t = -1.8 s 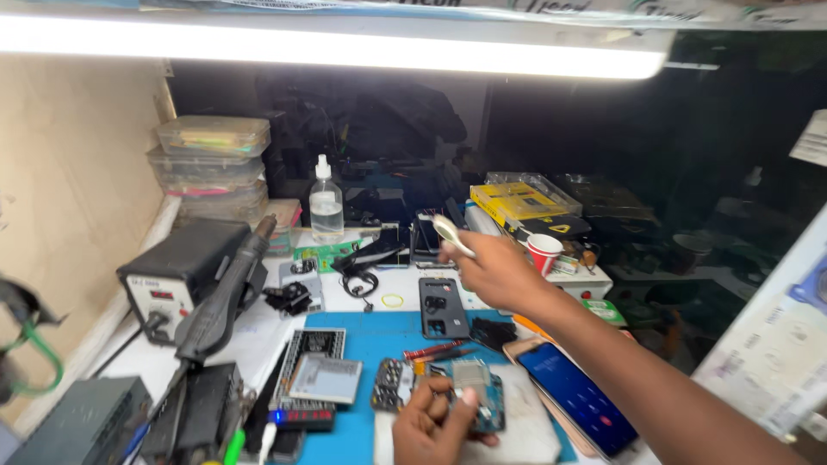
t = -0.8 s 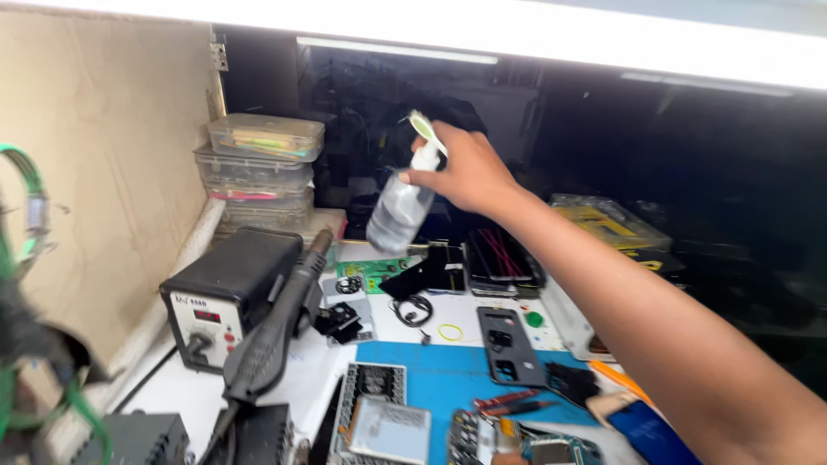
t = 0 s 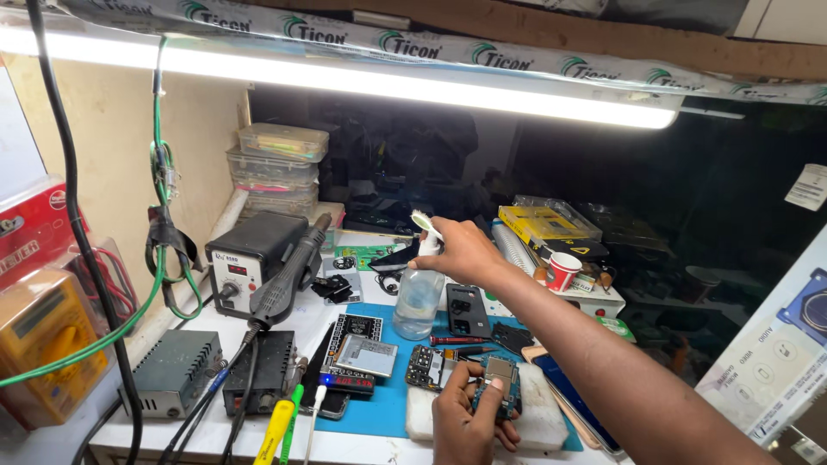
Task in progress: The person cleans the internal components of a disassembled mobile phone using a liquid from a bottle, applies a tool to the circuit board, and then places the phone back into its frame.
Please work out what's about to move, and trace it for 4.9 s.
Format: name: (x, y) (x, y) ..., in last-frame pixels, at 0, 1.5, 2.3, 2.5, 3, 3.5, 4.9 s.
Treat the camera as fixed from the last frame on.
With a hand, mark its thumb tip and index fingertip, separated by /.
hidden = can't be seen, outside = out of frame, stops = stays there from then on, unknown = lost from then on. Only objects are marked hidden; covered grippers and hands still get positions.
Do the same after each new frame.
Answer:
white and green toothbrush: (429, 229) (413, 238) (411, 238) (411, 236) (409, 235) (414, 233) (551, 351)
right hand: (411, 266)/(429, 242) (406, 226)/(406, 232) (405, 227)/(403, 242) (406, 224)/(403, 237) (406, 225)/(403, 234) (411, 218)/(408, 227) (533, 390)/(514, 396)

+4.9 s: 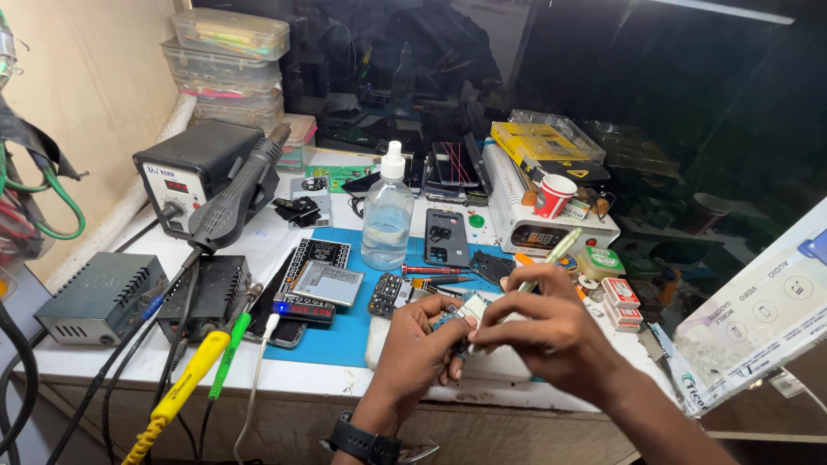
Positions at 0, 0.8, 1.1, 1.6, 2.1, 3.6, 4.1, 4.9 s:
white and green toothbrush: (531, 282) (533, 287) (526, 288) (535, 263) (521, 321) (533, 317) stops
phone circuit board: (465, 318) (467, 320) (467, 321) (470, 320) (460, 310) (447, 296) stops
orange utility knife: (526, 261) (526, 261) (526, 261) (526, 261) (526, 261) (526, 261) (551, 267) (594, 279)
left hand: (470, 319)/(473, 314) (470, 321)/(474, 319) (468, 321)/(474, 317) (470, 318)/(477, 315) (466, 309)/(462, 301) (454, 295)/(453, 291) stops
right hand: (508, 322)/(486, 328) (506, 336)/(488, 336) (506, 332)/(488, 332) (544, 263)/(531, 249) (486, 269)/(492, 261) (594, 242)/(578, 237) (572, 286)/(569, 278) (617, 316)/(605, 313)

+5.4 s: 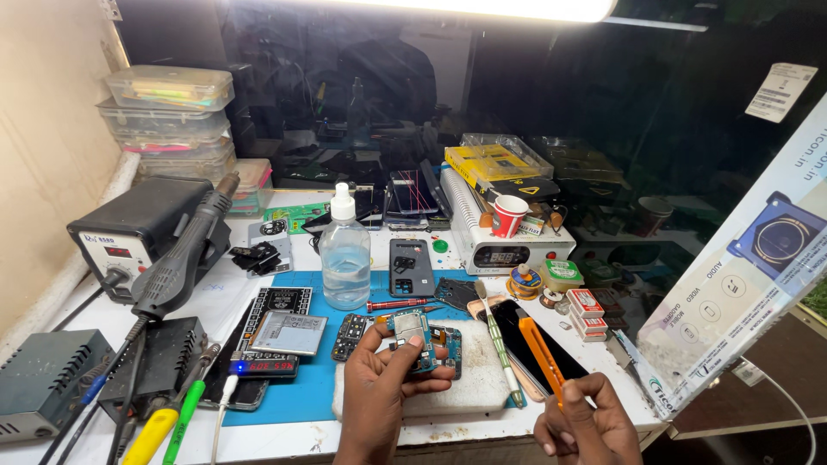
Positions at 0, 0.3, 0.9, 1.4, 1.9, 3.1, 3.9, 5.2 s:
phone circuit board: (411, 336) (415, 334) (451, 402) (466, 387) (429, 375) (404, 337) stops
orange utility knife: (543, 358) (529, 378) (543, 429) (528, 455) (575, 451) (487, 350) stops
left hand: (415, 336)/(415, 328) (416, 336)/(404, 312) (481, 384)/(480, 378) (484, 411)/(486, 413) (425, 385)/(443, 409) (415, 333)/(411, 314) stops
right hand: (567, 384)/(565, 394) (568, 409)/(560, 410) (599, 438)/(599, 442) (611, 435)/(607, 437) (639, 434)/(630, 435) (511, 353)/(489, 333) (492, 358)/(478, 340) (503, 352)/(480, 341)

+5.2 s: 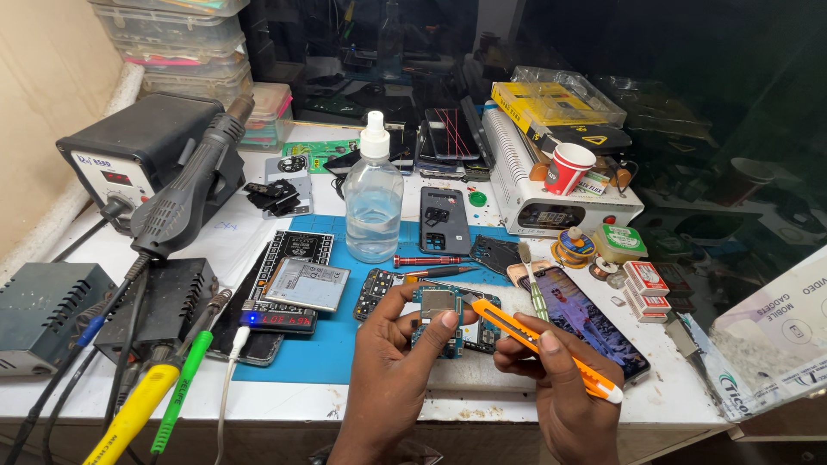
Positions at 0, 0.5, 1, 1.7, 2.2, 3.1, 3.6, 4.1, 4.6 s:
right hand: (554, 338)/(524, 321) (559, 337)/(527, 321) (547, 343)/(523, 321) (544, 344)/(521, 323) (554, 341)/(524, 324) (544, 347)/(526, 323) (541, 347)/(522, 326) stops

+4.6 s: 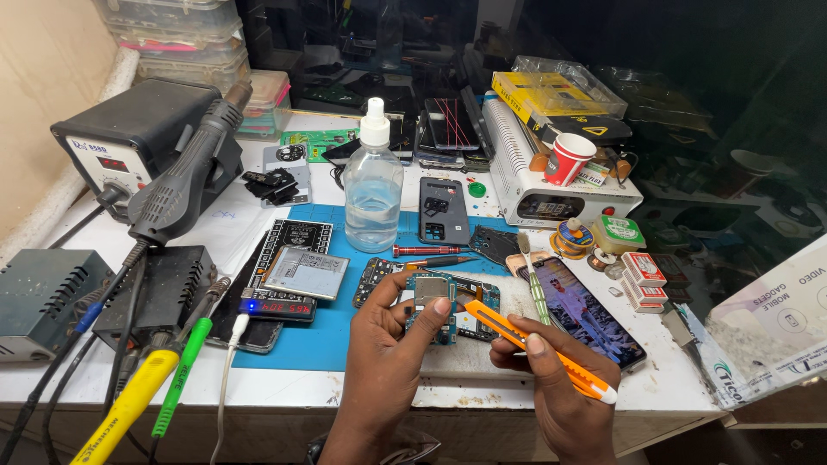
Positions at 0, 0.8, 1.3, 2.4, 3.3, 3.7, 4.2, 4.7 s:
orange utility knife: (536, 349) (533, 351) (537, 353) (534, 351) (537, 358) (535, 366) stops
left hand: (444, 300)/(437, 273) (443, 299)/(438, 275) (442, 296)/(441, 274) (444, 298)/(437, 271) (449, 309)/(435, 276) (446, 316)/(433, 282) (446, 319)/(436, 286) (450, 323)/(438, 288)
right hand: (538, 341)/(516, 323) (534, 344)/(514, 325) (541, 344)/(517, 325) (534, 344)/(515, 322) (539, 350)/(517, 322) (537, 359)/(514, 328) stops

